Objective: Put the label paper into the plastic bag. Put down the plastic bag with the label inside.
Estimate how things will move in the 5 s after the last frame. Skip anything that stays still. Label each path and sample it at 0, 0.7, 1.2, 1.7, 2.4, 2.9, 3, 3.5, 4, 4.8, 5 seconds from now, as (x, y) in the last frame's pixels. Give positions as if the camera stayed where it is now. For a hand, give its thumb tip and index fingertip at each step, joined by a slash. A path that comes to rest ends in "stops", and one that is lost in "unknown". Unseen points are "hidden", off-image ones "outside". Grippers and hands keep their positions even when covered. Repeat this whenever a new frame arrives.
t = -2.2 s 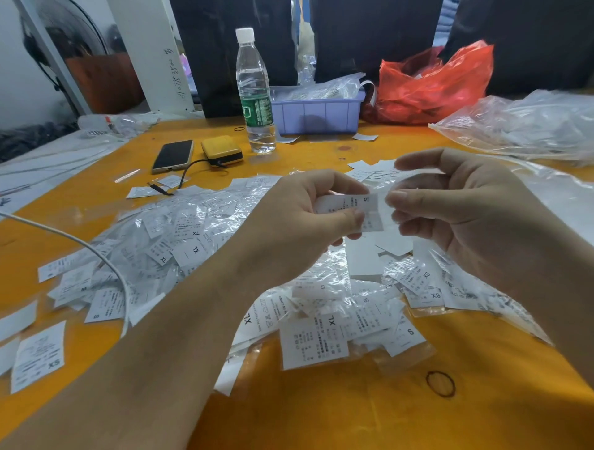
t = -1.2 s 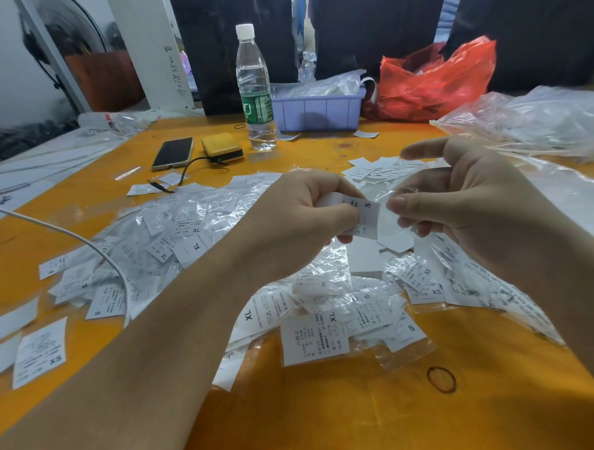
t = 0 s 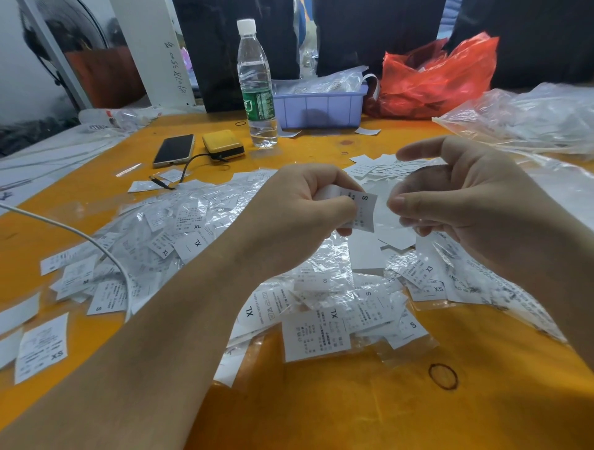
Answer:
white size S label: (353, 208) (358, 212) (358, 201) (358, 194) (355, 199) (368, 200) (369, 202) (378, 206) (318, 249) hidden hidden
small clear plastic bag: (386, 202) (383, 210) (378, 200) (376, 198) (367, 200) (377, 200) (376, 203) (380, 207) (318, 249) hidden hidden
white size S label: hidden hidden hidden hidden hidden hidden hidden hidden (366, 234) (376, 221) (367, 216)
left hand: (346, 207)/(368, 210) (368, 206)/(374, 210) (367, 194)/(366, 202) (358, 189)/(363, 196) (369, 193)/(363, 194) (364, 200)/(369, 192) (373, 203)/(366, 187) (355, 196)/(365, 199) (292, 219)/(307, 213) (361, 204)/(355, 195) (364, 180)/(374, 209)
right hand: (385, 208)/(390, 157) (390, 226)/(375, 166) (385, 230)/(370, 168) (389, 215)/(380, 151) (383, 224)/(369, 166) (394, 217)/(377, 166) (391, 217)/(374, 166) (384, 221)/(372, 172) (383, 232)/(372, 213) (394, 176)/(392, 195) (391, 173)/(385, 194)

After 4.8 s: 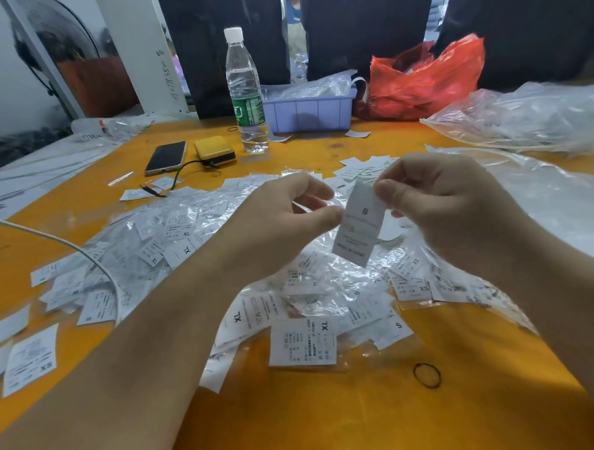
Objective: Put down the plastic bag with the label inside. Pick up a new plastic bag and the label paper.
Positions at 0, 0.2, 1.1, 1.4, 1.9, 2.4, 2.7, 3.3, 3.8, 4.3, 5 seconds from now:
white size S label: (359, 224) (349, 220) (360, 239) (373, 242) (369, 244) (345, 253) (331, 235) (327, 234) (323, 234) stops
small clear plastic bag: hidden hidden hidden hidden hidden (380, 228) (380, 216) (367, 228) (362, 207) (371, 221) (359, 213)
left hand: (345, 208)/(339, 199) (345, 185)/(358, 212) (357, 233)/(365, 242) (367, 239)/(376, 250) (364, 240)/(376, 250) (348, 226)/(370, 194) (333, 190)/(355, 223) (349, 208)/(347, 228) (344, 204)/(341, 218) (377, 231)/(352, 230) (348, 194)/(347, 210)
right hand: (376, 179)/(373, 198) (373, 177)/(367, 198) (458, 231)/(424, 223) (452, 234)/(427, 225) (455, 232)/(433, 217) (373, 204)/(365, 163) (363, 209)/(366, 176) (364, 200)/(337, 194) (410, 219)/(375, 204) (363, 219)/(365, 224) (348, 241)/(348, 227)

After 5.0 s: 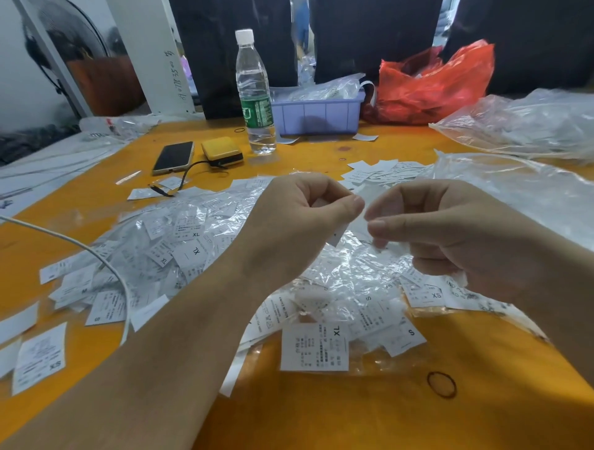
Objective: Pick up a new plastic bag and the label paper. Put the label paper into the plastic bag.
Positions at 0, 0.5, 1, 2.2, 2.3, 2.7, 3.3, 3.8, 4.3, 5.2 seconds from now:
white size S label: (336, 235) (341, 235) (347, 235) (342, 238) (340, 237) (334, 210) (346, 208) (346, 208) (352, 217) (362, 238)
small clear plastic bag: (374, 218) (372, 208) (385, 224) (387, 221) (388, 222) (422, 209) (424, 210) (423, 211) (417, 225) (396, 223)
small clear plastic bag: (458, 276) (460, 266) (467, 270) (466, 270) (463, 273) (469, 258) (468, 260) (464, 263) (459, 267) (460, 266)
left hand: (362, 198)/(361, 214) (343, 202)/(339, 222) (382, 220)/(379, 211) (380, 211)/(369, 217) (382, 210)/(371, 215) (357, 187)/(364, 175) (354, 208)/(370, 202) (348, 203)/(370, 216) (353, 217)/(367, 234) (364, 225)/(353, 246)
right hand: (364, 245)/(363, 231) (388, 214)/(376, 199) (398, 226)/(367, 194) (390, 219)/(379, 219) (384, 227)/(361, 222) (405, 201)/(418, 209) (397, 197)/(444, 209) (400, 194)/(445, 209) (388, 214)/(404, 225) (383, 224)/(370, 226)

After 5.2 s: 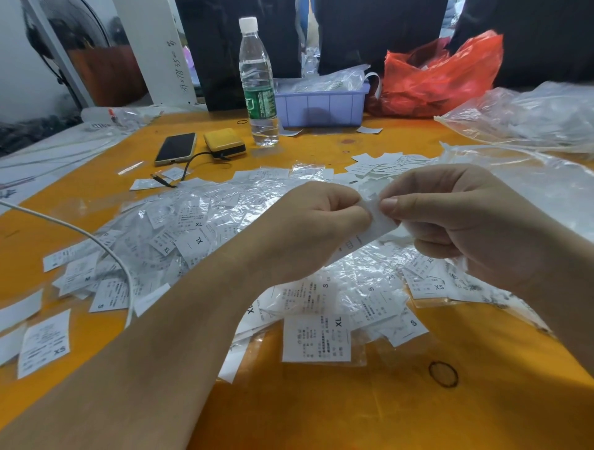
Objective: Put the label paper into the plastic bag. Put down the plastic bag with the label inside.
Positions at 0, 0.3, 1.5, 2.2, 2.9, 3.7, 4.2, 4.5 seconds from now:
white size S label: (366, 228) (364, 223) (361, 235) (360, 205) (365, 203) (367, 199) (381, 197) (380, 194)
small clear plastic bag: (401, 213) (405, 208) (408, 221) (399, 199) (398, 210) (397, 200) stops
left hand: (368, 215)/(356, 237) (363, 214)/(356, 237) (361, 237)/(354, 255) (366, 201)/(365, 212) (373, 205)/(374, 202) (368, 211)/(366, 206) (361, 197)/(363, 203) (359, 191)/(360, 199)
right hand: (387, 214)/(374, 216) (390, 199)/(396, 215) (395, 227)/(403, 238) (397, 227)/(390, 215) (391, 226)/(395, 233) (396, 208)/(403, 218) (394, 207)/(394, 215) (398, 197)/(390, 198)

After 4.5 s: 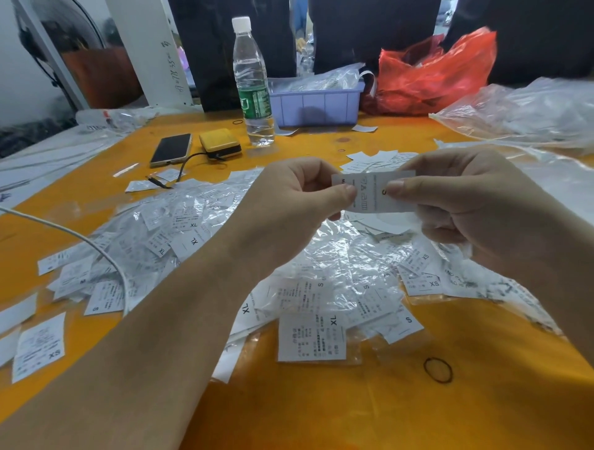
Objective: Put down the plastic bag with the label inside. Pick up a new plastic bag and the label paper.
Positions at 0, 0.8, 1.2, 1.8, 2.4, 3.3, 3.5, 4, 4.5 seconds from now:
white size S label: (373, 192) (395, 193) (393, 194) (360, 230) (385, 276) stops
small clear plastic bag: (390, 194) (399, 194) (395, 196) (364, 232) (385, 276) stops
small clear plastic bag: (463, 249) (458, 253) (455, 258) (463, 259) (408, 230) (390, 247) (358, 214) (365, 234) hidden
left hand: (352, 190)/(354, 197) (352, 196)/(366, 204) (380, 199)/(372, 208) (335, 207)/(347, 212) (383, 225)/(365, 242) (378, 223)/(379, 230) (350, 180)/(353, 183) (373, 209)/(372, 184) (363, 208)/(359, 181)
right hand: (391, 194)/(383, 196) (385, 201)/(386, 199) (374, 203)/(383, 210) (376, 222)/(373, 224) (377, 172)/(352, 202) (372, 193)/(330, 208) (363, 244)/(347, 204) (366, 230)/(346, 187) (373, 204)/(371, 168)

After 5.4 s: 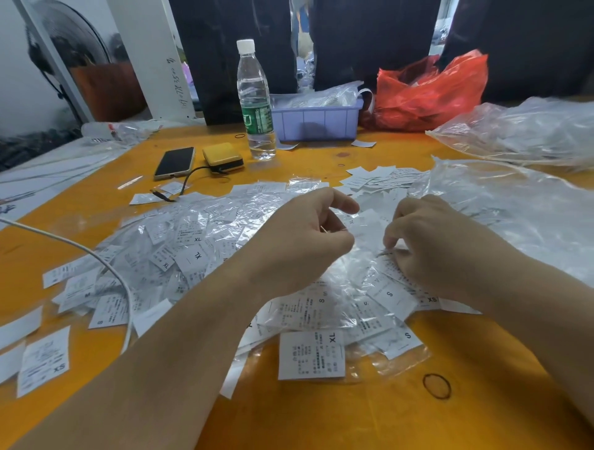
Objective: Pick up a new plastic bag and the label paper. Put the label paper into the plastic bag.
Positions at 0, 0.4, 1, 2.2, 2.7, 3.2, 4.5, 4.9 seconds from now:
white size S label: hidden (373, 221) (381, 200) (395, 184) (389, 185) (379, 196) (387, 203) (374, 207)
left hand: (348, 237)/(363, 211) (328, 228)/(347, 209) (332, 210)/(342, 199) (347, 206)/(356, 210) (344, 209)/(353, 207) (350, 213)/(354, 207) (356, 226)/(360, 212) (351, 221)/(354, 209)
right hand: (393, 245)/(379, 244) (402, 197)/(390, 209) (392, 209)/(397, 197) (378, 215)/(368, 210) (384, 219)/(360, 214) (369, 227)/(349, 224) (383, 205)/(382, 205) (389, 195)/(391, 202)

